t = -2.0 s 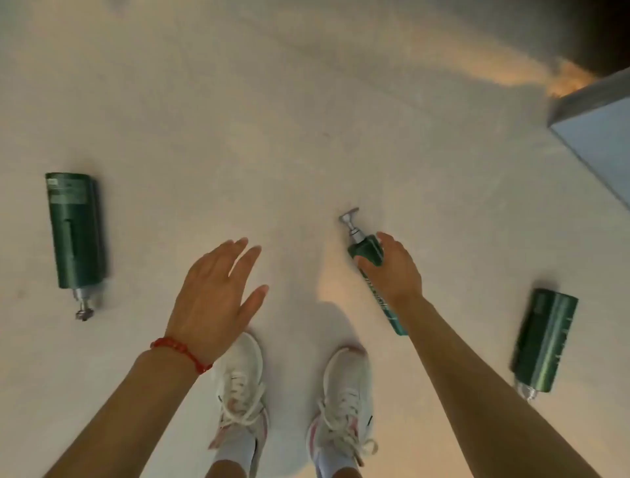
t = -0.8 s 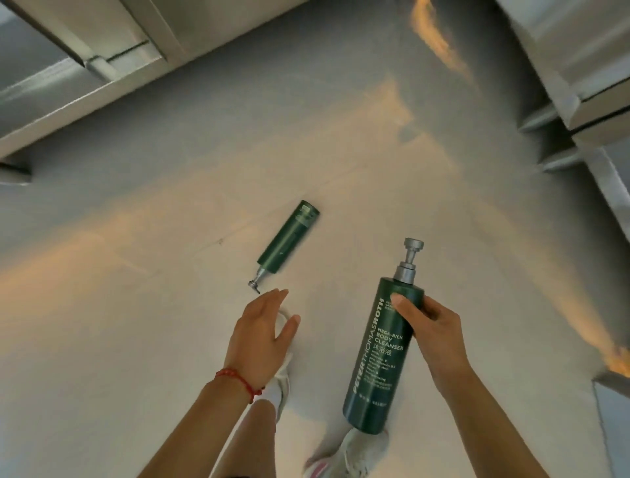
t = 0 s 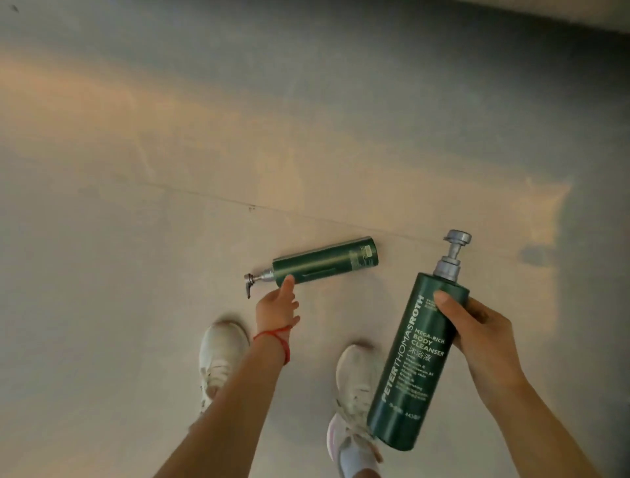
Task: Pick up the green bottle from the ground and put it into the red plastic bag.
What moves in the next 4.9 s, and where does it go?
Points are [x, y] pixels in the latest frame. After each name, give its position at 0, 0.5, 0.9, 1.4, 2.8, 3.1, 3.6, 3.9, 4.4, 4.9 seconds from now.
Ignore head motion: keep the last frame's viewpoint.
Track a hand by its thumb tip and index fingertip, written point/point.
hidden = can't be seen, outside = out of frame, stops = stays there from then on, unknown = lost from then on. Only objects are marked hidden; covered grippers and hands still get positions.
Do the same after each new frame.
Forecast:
green pump bottle: [421, 353] [395, 331] [389, 331] hidden hidden hidden hidden hidden hidden hidden
green pump bottle: [320, 262] [319, 255] [259, 278] hidden hidden hidden hidden hidden hidden hidden
left hand: [292, 276]/[300, 292] [286, 250]/[288, 265] [212, 262]/[206, 264] unknown
right hand: [431, 295]/[430, 298] [393, 286]/[390, 289] [379, 260]/[378, 266] unknown

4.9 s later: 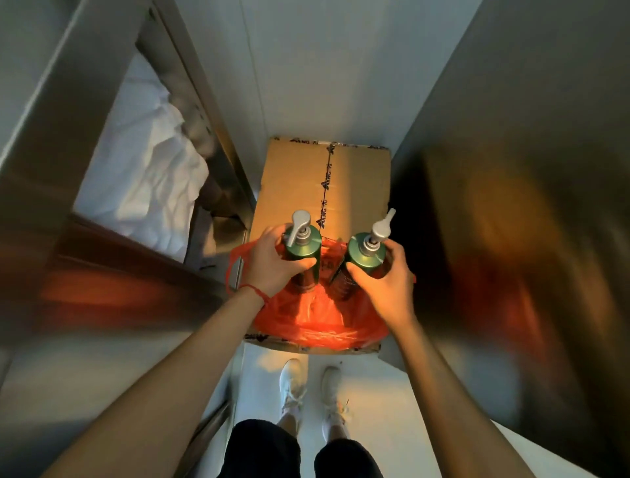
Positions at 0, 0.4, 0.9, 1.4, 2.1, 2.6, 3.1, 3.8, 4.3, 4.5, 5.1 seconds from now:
green pump bottle: [360, 261] [352, 259] [348, 265] [345, 267] [345, 267] [345, 267] hidden hidden hidden hidden hidden
left hand: [313, 259]/[296, 230] [316, 262]/[299, 229] [317, 270]/[301, 238] [305, 289]/[288, 260] outside/[388, 443] outside outside outside outside unknown
right hand: [346, 268]/[373, 239] [338, 272]/[364, 240] [338, 280]/[359, 243] [360, 297]/[373, 270] outside/[470, 466] outside outside outside outside unknown

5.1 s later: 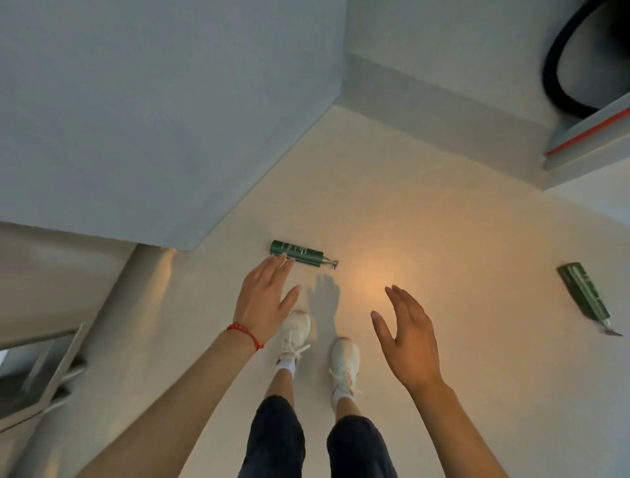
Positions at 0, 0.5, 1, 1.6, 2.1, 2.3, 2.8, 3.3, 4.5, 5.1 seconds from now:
green pump bottle: [299, 254] [299, 254] [308, 254] [355, 244] [524, 269] [626, 284] outside outside outside outside
green hand wash pump bottle: [586, 294] [586, 294] [586, 294] [586, 294] [586, 294] [586, 294] [586, 294] [586, 294] outside outside
left hand: [298, 285]/[289, 264] [309, 256]/[306, 245] [316, 261]/[315, 249] [371, 224]/[371, 223] [556, 246]/[551, 245] outside outside outside outside outside
right hand: [375, 312]/[385, 289] [350, 275]/[359, 267] [352, 293]/[359, 285] [408, 265]/[420, 255] [625, 307]/outside outside outside outside outside outside

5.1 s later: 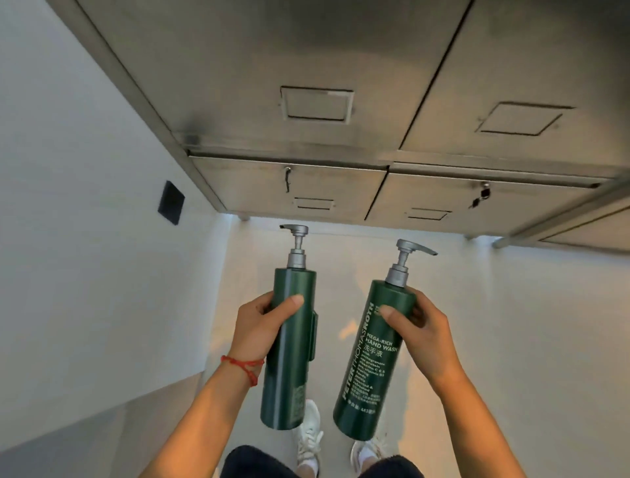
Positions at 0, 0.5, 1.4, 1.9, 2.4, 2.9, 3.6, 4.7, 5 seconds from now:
green pump bottle: [289, 341] [610, 423] outside outside outside outside outside outside outside
green hand wash pump bottle: [376, 351] outside outside outside outside outside outside outside outside
left hand: [300, 297]/[300, 297] outside outside outside outside outside outside outside outside
right hand: [374, 310]/[386, 290] outside outside outside outside outside outside outside outside

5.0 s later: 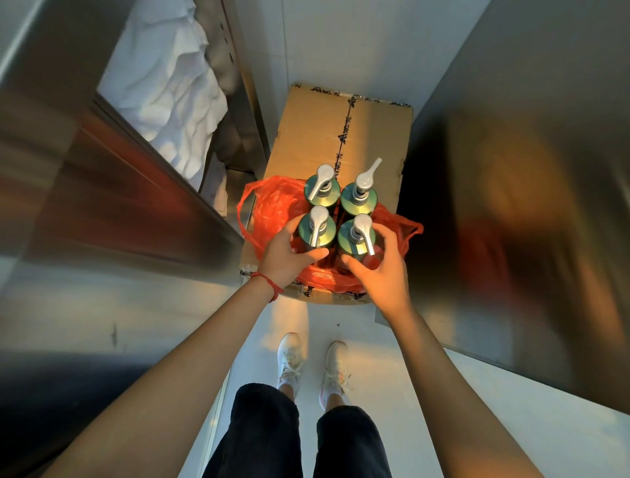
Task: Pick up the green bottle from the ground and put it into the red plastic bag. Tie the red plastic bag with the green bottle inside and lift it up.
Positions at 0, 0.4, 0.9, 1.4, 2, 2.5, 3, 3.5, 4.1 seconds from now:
red plastic bag: [330, 241] [330, 241] [330, 241] [328, 239] [341, 231] [349, 230] [347, 228] [351, 223] [343, 230]
left hand: [328, 250]/[313, 219] [302, 255]/[289, 225] [260, 193]/[249, 179] [260, 203]/[260, 200] [273, 159]/[280, 158] [302, 146]/[307, 132] [279, 151]/[280, 139] [294, 115]/[296, 99] [360, 130]/[373, 119]
right hand: [343, 257]/[365, 224] [376, 259]/[393, 235] [406, 233]/[421, 230] [394, 228]/[391, 232] [444, 195]/[431, 200] [452, 151]/[438, 163] [451, 168]/[436, 168] [459, 147]/[458, 147] [379, 142]/[366, 122]

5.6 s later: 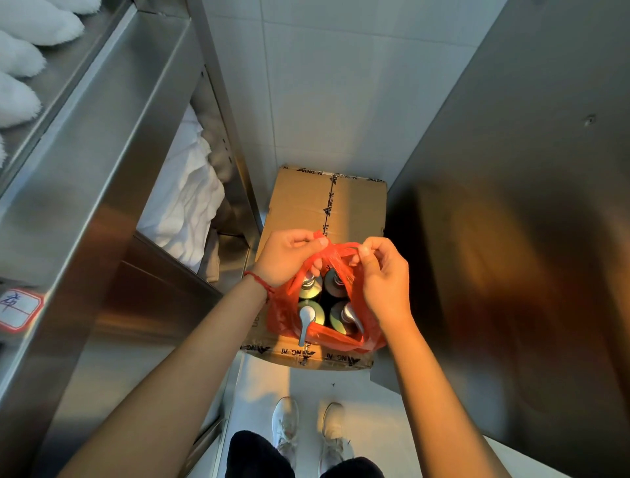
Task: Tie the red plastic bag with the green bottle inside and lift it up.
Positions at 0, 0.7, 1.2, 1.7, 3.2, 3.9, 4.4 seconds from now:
left hand: [326, 240]/[326, 252] [328, 238]/[328, 248] [327, 239]/[330, 243] [332, 247]/[333, 244] [314, 233]/[317, 239] [259, 259]/[262, 259] [345, 237]/[344, 218]
right hand: [360, 246]/[355, 251] [317, 257]/[325, 254] [336, 251]/[351, 276] [339, 251]/[341, 268] [361, 241]/[356, 240] [395, 267]/[393, 263] [348, 242]/[349, 246]

